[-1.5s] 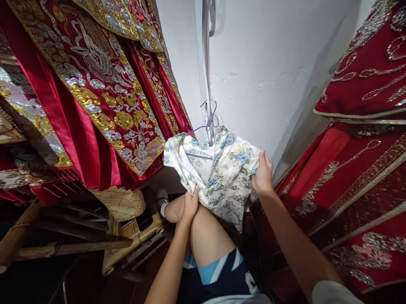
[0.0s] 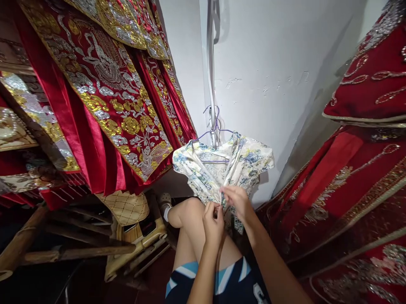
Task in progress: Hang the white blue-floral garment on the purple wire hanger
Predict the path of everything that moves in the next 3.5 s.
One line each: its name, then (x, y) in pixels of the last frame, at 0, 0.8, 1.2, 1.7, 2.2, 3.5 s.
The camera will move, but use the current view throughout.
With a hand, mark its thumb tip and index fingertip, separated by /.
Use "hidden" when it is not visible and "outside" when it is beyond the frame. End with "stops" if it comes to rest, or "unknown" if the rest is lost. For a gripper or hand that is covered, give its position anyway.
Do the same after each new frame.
white blue-floral garment: (223, 173) (222, 175) (220, 172) (214, 173) (248, 193) (208, 180)
left hand: (221, 206)/(222, 212) (220, 145)/(219, 147) (217, 142)/(216, 145) (169, 173)/(179, 176) (240, 202)/(240, 206) (173, 171)/(173, 175)
right hand: (221, 185)/(223, 194) (222, 145)/(223, 152) (217, 149)/(220, 156) (222, 196)/(227, 203) (234, 194)/(225, 196) (236, 158)/(238, 162)

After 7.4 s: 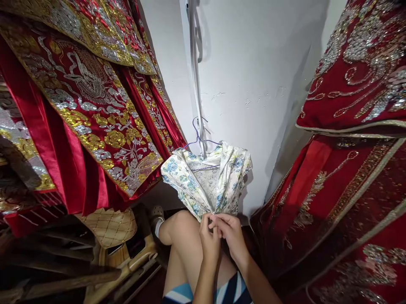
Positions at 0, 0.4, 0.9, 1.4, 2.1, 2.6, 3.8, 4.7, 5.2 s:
white blue-floral garment: (208, 182) (204, 183) (209, 189) (196, 185) (237, 234) (231, 226) (203, 192) (209, 187) (213, 184)
left hand: (216, 220)/(217, 221) (215, 224)/(218, 227) (202, 156)/(203, 150) (152, 172)/(155, 174) (239, 210)/(244, 214) (215, 214)/(217, 223) (168, 160)/(168, 162) (174, 155)/(180, 156) (171, 152)/(168, 152)
right hand: (212, 216)/(210, 224) (199, 150)/(201, 156) (205, 151)/(207, 157) (209, 188)/(212, 193) (239, 198)/(225, 206) (231, 206)/(232, 205) (215, 173)/(219, 175) (237, 155)/(233, 147) (239, 155)/(239, 159)

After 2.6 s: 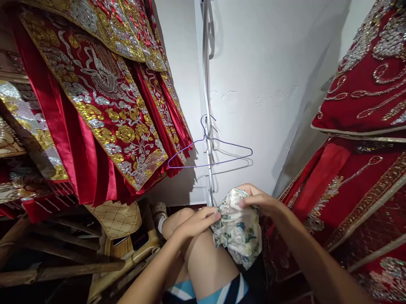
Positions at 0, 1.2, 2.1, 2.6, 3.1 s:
white blue-floral garment: (238, 226) (209, 191) (215, 186) (220, 183) (224, 191)
left hand: (222, 213)/(222, 222) (175, 157)/(176, 159) (181, 152)/(187, 153) (179, 149)/(175, 149) (182, 157)/(180, 158)
right hand: (238, 206)/(239, 205) (222, 172)/(226, 174) (245, 154)/(241, 147) (247, 155)/(248, 159) unknown

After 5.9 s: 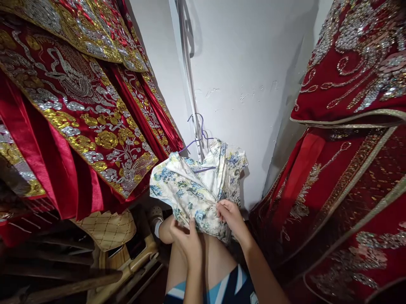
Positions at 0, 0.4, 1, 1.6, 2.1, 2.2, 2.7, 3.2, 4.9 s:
white blue-floral garment: (198, 187) (209, 179) (206, 183) (204, 182) (206, 191) (215, 200) (232, 217) (222, 212) (200, 193)
left hand: (189, 217)/(177, 214) (214, 210)/(213, 213) (224, 218)/(224, 224) (180, 144)/(184, 145) (177, 190)/(182, 188) (188, 197)/(192, 198) (203, 201)/(204, 187) unknown
right hand: (215, 203)/(217, 211) (212, 211)/(213, 216) (207, 149)/(210, 153) (208, 169)/(209, 172) (219, 205)/(221, 212) (217, 203)/(219, 212) (235, 184)/(221, 192) (231, 181)/(232, 175) (223, 169)/(229, 176)

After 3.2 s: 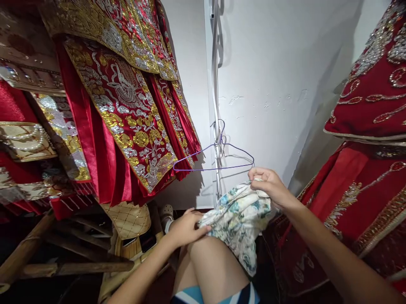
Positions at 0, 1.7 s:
white blue-floral garment: (240, 220) (217, 197)
right hand: (251, 189)/(253, 183) (242, 176)/(248, 184)

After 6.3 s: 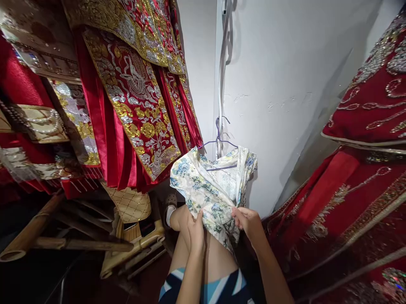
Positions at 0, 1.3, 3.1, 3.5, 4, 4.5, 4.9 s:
white blue-floral garment: (214, 190) (229, 187) (238, 222) (242, 217) (211, 193) (215, 193) (224, 189)
right hand: (231, 206)/(233, 221) (225, 151)/(223, 158) (246, 191)/(230, 203) (249, 192)/(248, 194) (228, 164)/(222, 159) (233, 173)/(238, 179) (251, 175)/(249, 154)

